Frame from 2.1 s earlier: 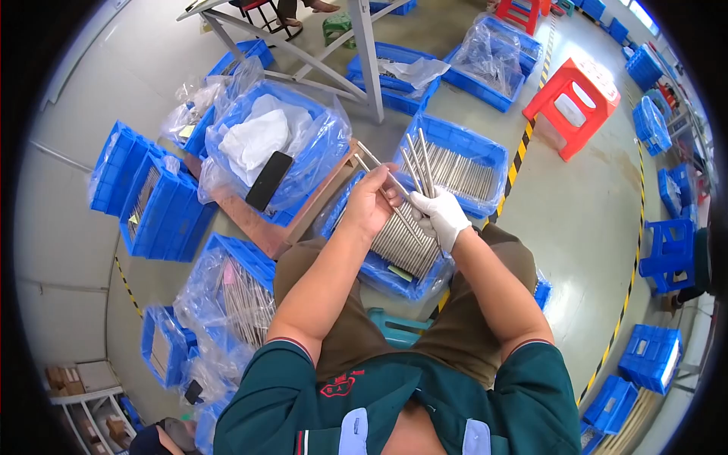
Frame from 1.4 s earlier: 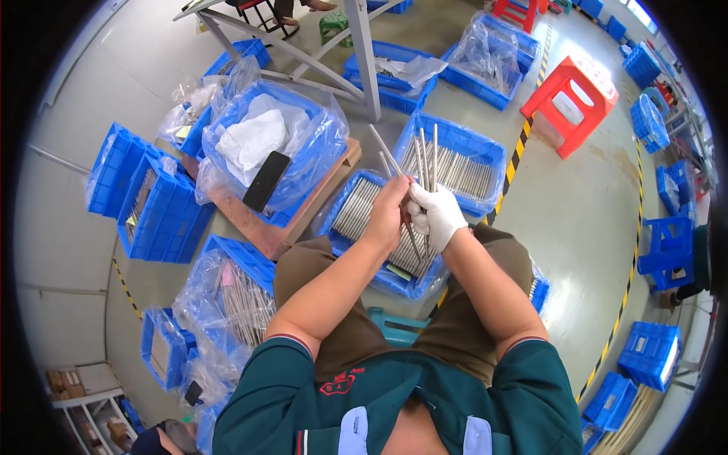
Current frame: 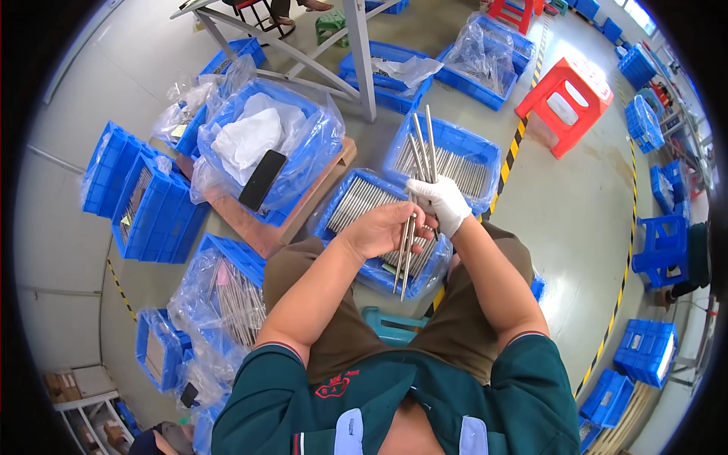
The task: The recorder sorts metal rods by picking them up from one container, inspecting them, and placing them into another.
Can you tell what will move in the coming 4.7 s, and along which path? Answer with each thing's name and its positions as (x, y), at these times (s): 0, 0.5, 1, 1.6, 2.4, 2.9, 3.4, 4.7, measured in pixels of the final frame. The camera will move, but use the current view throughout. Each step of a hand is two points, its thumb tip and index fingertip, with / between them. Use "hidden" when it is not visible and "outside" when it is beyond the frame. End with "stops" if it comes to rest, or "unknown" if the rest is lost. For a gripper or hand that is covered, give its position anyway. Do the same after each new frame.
bunch of metal rods: (417, 199) (413, 190) (411, 182) (402, 186) (395, 188) (398, 181) (438, 211) (389, 191)
left hand: (408, 204)/(418, 223) (410, 205)/(418, 223) (408, 194)/(415, 206) (398, 174)/(409, 178) (375, 162)/(388, 169) (390, 172)/(399, 183) (436, 236)/(432, 250) (362, 156)/(379, 162)
right hand: (411, 181)/(414, 186) (411, 168)/(418, 181) (417, 164)/(419, 180) (407, 183)/(406, 185) (406, 193)/(408, 198) (412, 174)/(410, 184) (465, 134)/(459, 145) (413, 198)/(409, 205)

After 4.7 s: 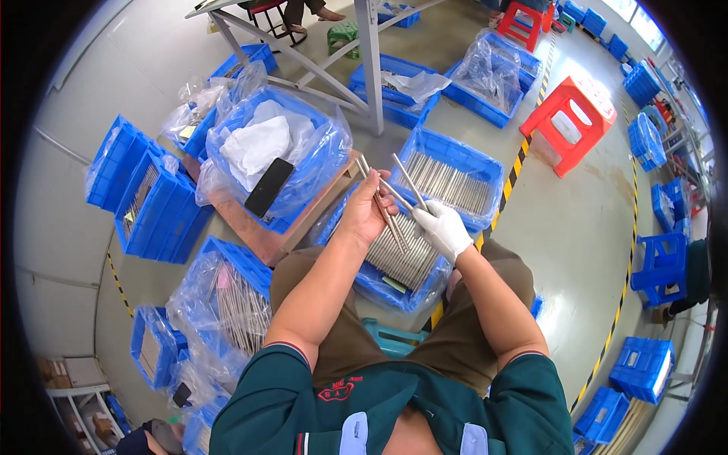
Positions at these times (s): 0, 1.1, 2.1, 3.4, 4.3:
bunch of metal rods: (394, 205) (406, 222) (401, 232) (397, 221) (406, 235)
left hand: (369, 170)/(385, 176) (408, 198)/(414, 218) (407, 208)/(415, 223) (399, 193)/(413, 201) (418, 214)/(421, 229)
right hand: (417, 213)/(413, 220) (422, 180)/(420, 194) (403, 196)/(413, 206) (407, 201)/(403, 185) (422, 174)/(418, 190)

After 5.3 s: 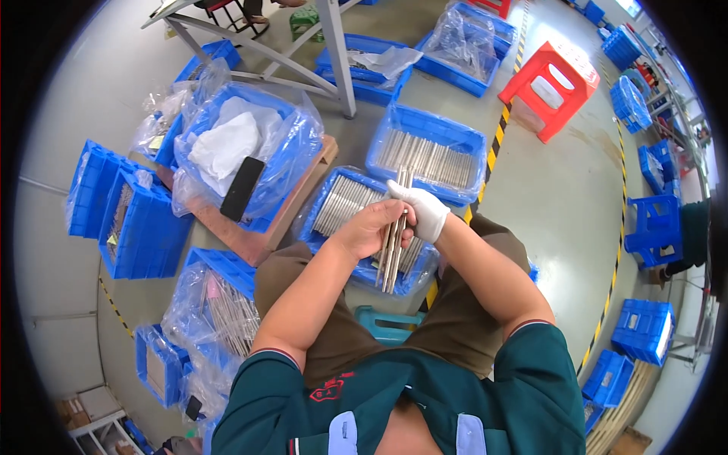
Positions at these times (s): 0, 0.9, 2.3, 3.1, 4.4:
bunch of metal rods: (395, 230) (464, 173) (457, 181) (455, 185) hidden
left hand: (398, 201)/(409, 219) (343, 186)/(356, 202) (353, 182)/(365, 201) (355, 187)/(367, 202) (306, 181)/(325, 191)
right hand: (392, 182)/(410, 212) (458, 144)/(459, 158) (457, 176)/(458, 177) (449, 180)/(452, 181) (405, 257)/(414, 261)

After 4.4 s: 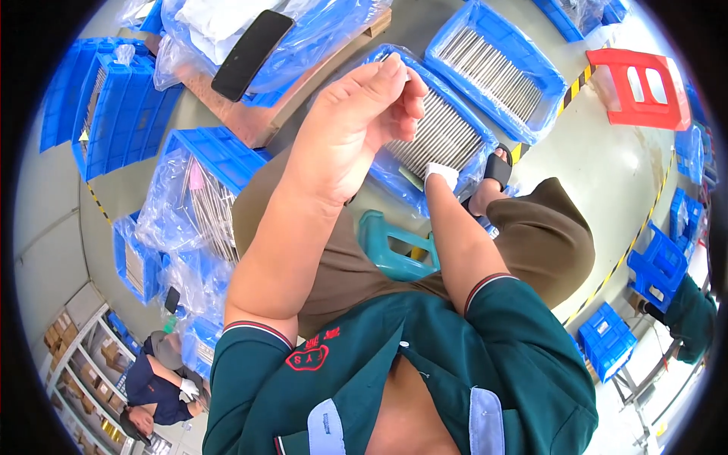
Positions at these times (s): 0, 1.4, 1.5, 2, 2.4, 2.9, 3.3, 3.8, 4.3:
bunch of metal rods: (450, 166) (453, 168) (453, 161) (554, 141) (537, 112) (509, 124) (518, 94) (569, 77) (583, 133)
left hand: (392, 63)/(420, 91) (402, 55)/(425, 81) (397, 60)/(416, 81) (462, 86)/(490, 110) (418, 38)/(444, 59) (419, 28)/(439, 48) (489, 89)/(497, 102) (500, 129)/(490, 146) (520, 169)/(511, 198)
right hand: (438, 167)/(446, 174) (453, 153)/(448, 164) (457, 147)/(449, 155) (510, 128)/(496, 136) (523, 134)/(510, 148) (494, 143)/(487, 140) (501, 116)/(480, 113) (548, 98)/(533, 89) (572, 105)/(565, 115)

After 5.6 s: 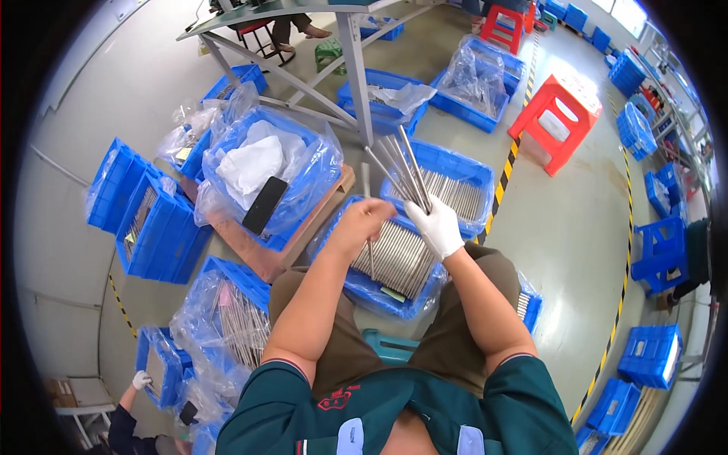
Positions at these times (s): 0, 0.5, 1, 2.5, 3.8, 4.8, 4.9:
bunch of metal rods: (412, 188) (409, 203) (415, 202) (413, 210) (412, 204) (431, 213) (414, 213)
left hand: (389, 207)/(393, 215) (363, 180)/(378, 184) (390, 195)/(401, 203) (407, 225)/(414, 244) (398, 200)/(409, 205) (397, 215)/(408, 233) (395, 210)/(406, 229)
right hand: (408, 204)/(414, 205) (409, 220)/(408, 221) (409, 210)/(410, 216) (402, 212)/(405, 219) (409, 205)/(405, 207) (439, 183)/(439, 197) (414, 201)/(415, 209)

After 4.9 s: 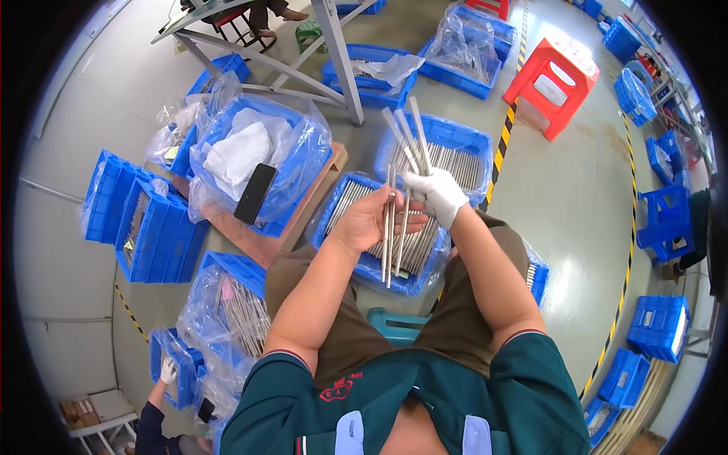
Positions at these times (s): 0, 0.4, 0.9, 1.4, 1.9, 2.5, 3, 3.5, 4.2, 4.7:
bunch of metal rods: (407, 188) (391, 183) (382, 187) (388, 187) (392, 185) (413, 203) (415, 216) (384, 213) (372, 200) (377, 202)
left hand: (386, 185)/(400, 205) (370, 180)/(385, 192) (331, 159)/(351, 161) (370, 169)/(384, 173) (386, 177)/(395, 187) (413, 195)/(417, 211) (398, 211)/(400, 230) (381, 189)/(390, 207) (347, 163)/(365, 167) (365, 169)/(377, 176)
right hand: (406, 174)/(408, 183) (397, 176)/(401, 192) (401, 192)/(406, 202) (396, 188)/(398, 187) (398, 181)/(392, 189) (414, 155)/(420, 168) (455, 126)/(451, 143) (384, 182)/(388, 196) (398, 196)/(400, 207) (394, 187)/(390, 200)

